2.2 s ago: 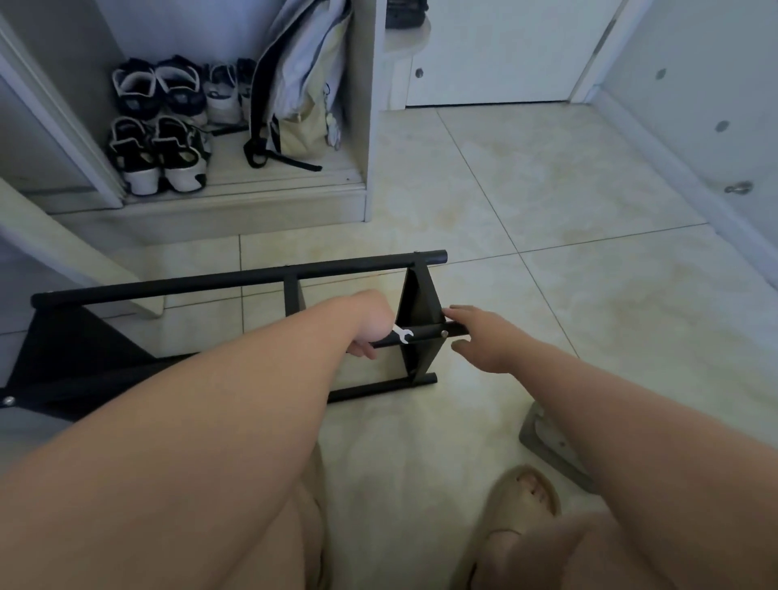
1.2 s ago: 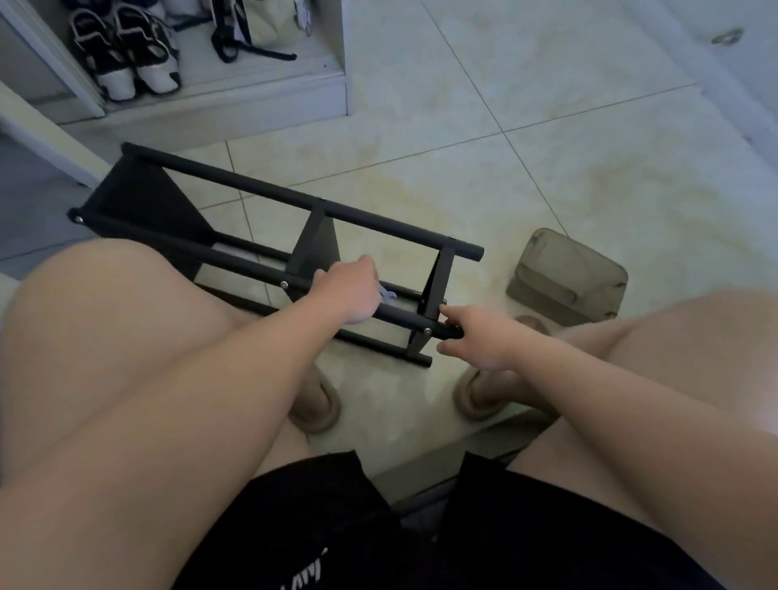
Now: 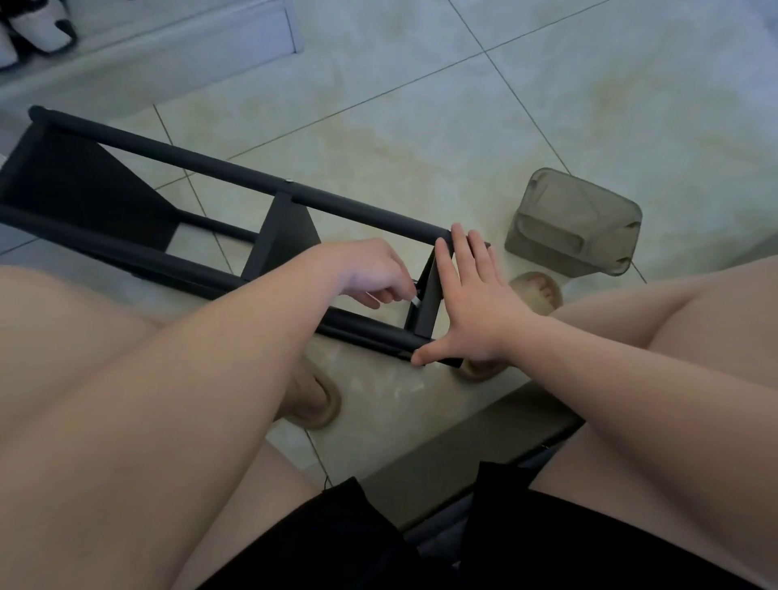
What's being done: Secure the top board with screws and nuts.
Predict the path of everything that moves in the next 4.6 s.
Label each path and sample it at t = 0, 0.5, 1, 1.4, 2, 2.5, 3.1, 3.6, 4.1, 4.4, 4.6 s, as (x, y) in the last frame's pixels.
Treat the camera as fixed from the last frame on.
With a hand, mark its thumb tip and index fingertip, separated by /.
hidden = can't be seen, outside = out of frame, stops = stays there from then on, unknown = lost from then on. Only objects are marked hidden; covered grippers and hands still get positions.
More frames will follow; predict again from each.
small silver wrench: (412, 298) (418, 291) (415, 288) (416, 296) (418, 288) (416, 286) (415, 290) (408, 297) (403, 305) (403, 312) (393, 298)
left hand: (408, 294)/(410, 297) (420, 282)/(419, 278) (409, 278)/(413, 282) (413, 286)/(414, 291) (415, 277)/(413, 284) (413, 275)/(414, 282) (410, 281)/(411, 288) (400, 285)/(403, 292) (391, 298)/(396, 307) (391, 309)/(393, 313) (385, 286)/(389, 295)

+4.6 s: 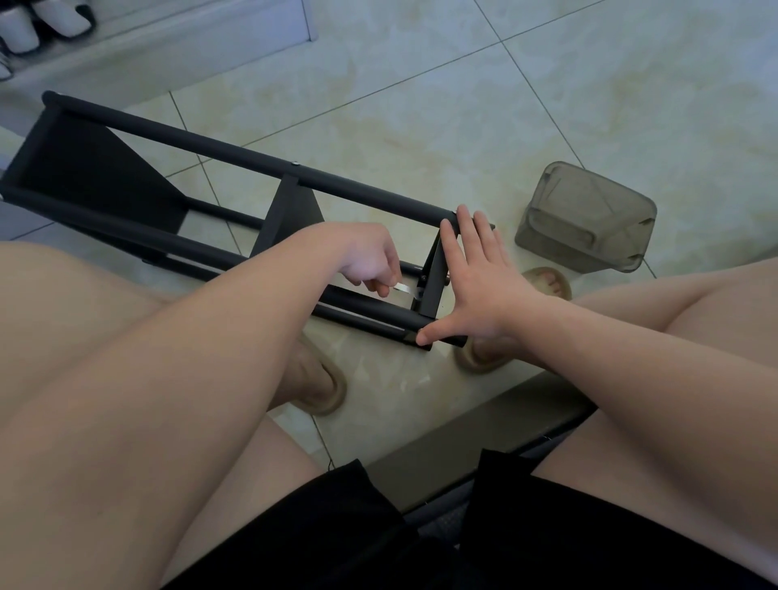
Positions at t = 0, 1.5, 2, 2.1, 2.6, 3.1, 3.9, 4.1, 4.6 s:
small silver wrench: (401, 287) (423, 275) (425, 276) (425, 276) (423, 276) (420, 280) (419, 281) (417, 282) (413, 287)
left hand: (393, 275)/(397, 284) (420, 262)/(425, 268) (424, 267)/(423, 277) (424, 267)/(424, 278) (421, 266)/(423, 274) (416, 269)/(417, 277) (415, 269)/(416, 279) (414, 270)/(415, 281) (405, 276)/(406, 287)

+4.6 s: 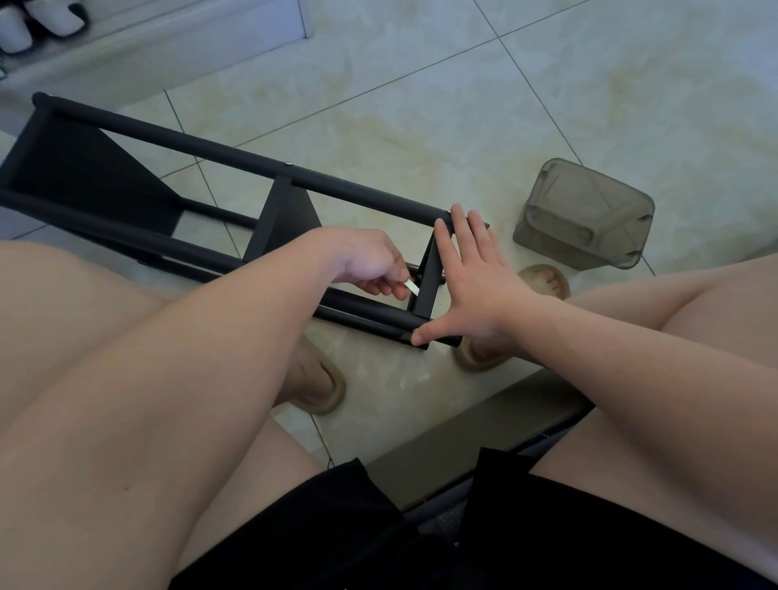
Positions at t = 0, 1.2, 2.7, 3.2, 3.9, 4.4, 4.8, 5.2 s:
left hand: (402, 275)/(404, 287) (391, 276)/(394, 286) (419, 267)/(419, 272) (417, 256)/(416, 267) (417, 265)/(416, 270) (415, 267)/(413, 276) (414, 269)/(413, 279) (403, 275)/(402, 286)

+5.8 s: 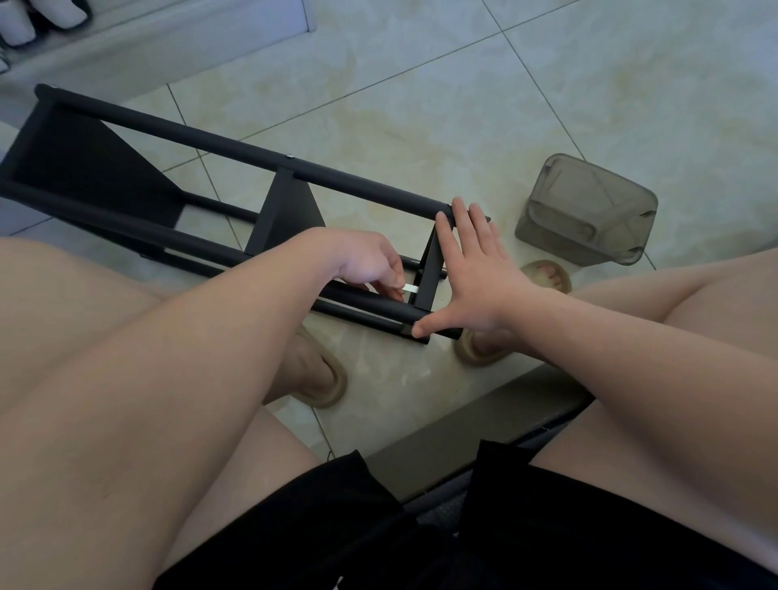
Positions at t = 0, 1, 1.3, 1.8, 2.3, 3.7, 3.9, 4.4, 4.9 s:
black three-tier shelf rack: (284, 214) (285, 213) (285, 216) (284, 215) (284, 215) (284, 213) (283, 214) (285, 203) (309, 177)
small silver wrench: (408, 288) (418, 265) (421, 254) (420, 267) (420, 266) (409, 281) (409, 284) (392, 248) (391, 69)
left hand: (401, 282)/(399, 294) (420, 253)/(417, 260) (422, 241)/(423, 246) (417, 253)/(420, 259) (419, 254)/(419, 263) (400, 274)/(400, 286) (399, 279)/(401, 290) (374, 245)/(373, 259) (362, 65)/(367, 70)
right hand: (405, 331)/(442, 210) (405, 329)/(442, 207) (405, 328)/(441, 206) (405, 328)/(441, 206) (406, 328)/(442, 206) (406, 328)/(441, 207) (406, 328)/(441, 206) (423, 310)/(446, 186) (438, 172)/(429, 56)

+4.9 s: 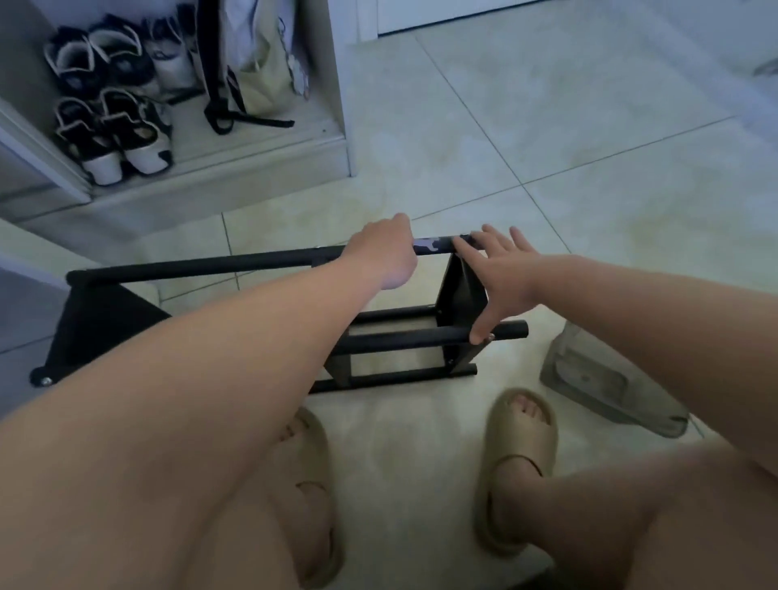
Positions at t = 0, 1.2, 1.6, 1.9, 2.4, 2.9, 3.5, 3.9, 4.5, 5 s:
black three-tier shelf rack: (334, 335) (304, 271) (315, 292) (310, 303) stops
small silver wrench: (422, 244) (370, 282) (386, 336) (379, 365) (395, 344) (412, 333) (416, 328) (417, 334) (417, 334) (418, 340)
left hand: (396, 241)/(400, 243) (352, 276)/(355, 279) (367, 333)/(369, 333) (365, 351)/(361, 356) (386, 341)/(389, 343) (407, 331)/(409, 331) (415, 323)/(416, 326) (417, 325)/(419, 330) (414, 327)/(415, 329) (414, 333)/(416, 338)
right hand: (464, 341)/(458, 232) (446, 291)/(440, 275) (446, 348)/(442, 325) (430, 383)/(435, 350) (419, 376)/(416, 293) stops

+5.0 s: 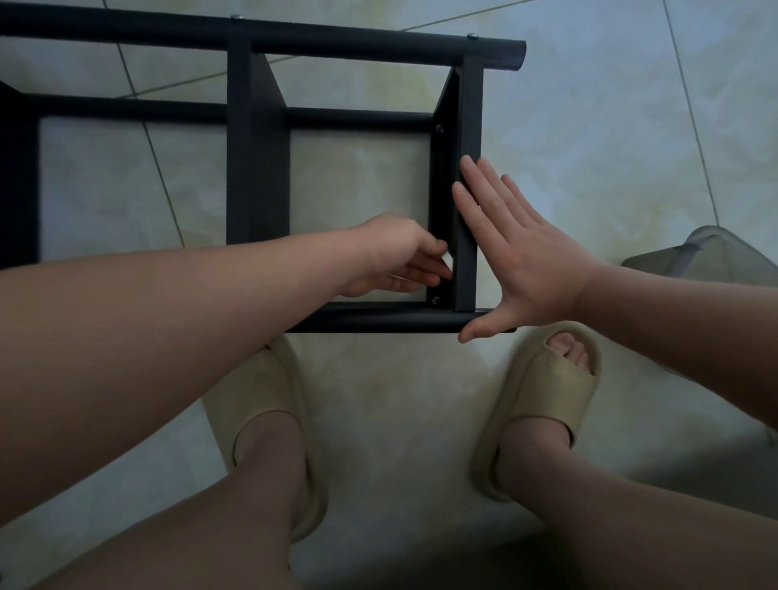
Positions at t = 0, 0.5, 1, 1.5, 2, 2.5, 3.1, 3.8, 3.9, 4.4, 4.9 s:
small silver wrench: (447, 259) (443, 266) (433, 278) (428, 289) (426, 288) (440, 276) (443, 255) (446, 263) (444, 264) (441, 267) (436, 272)
left hand: (442, 245)/(445, 255) (437, 255)/(439, 262) (418, 270)/(424, 280) (411, 288)/(416, 296) (410, 285)/(415, 291) (436, 267)/(443, 265) (440, 236)/(441, 238) (441, 248)/(445, 255) (441, 249)/(442, 256) (435, 254)/(438, 260) (426, 260)/(429, 267)

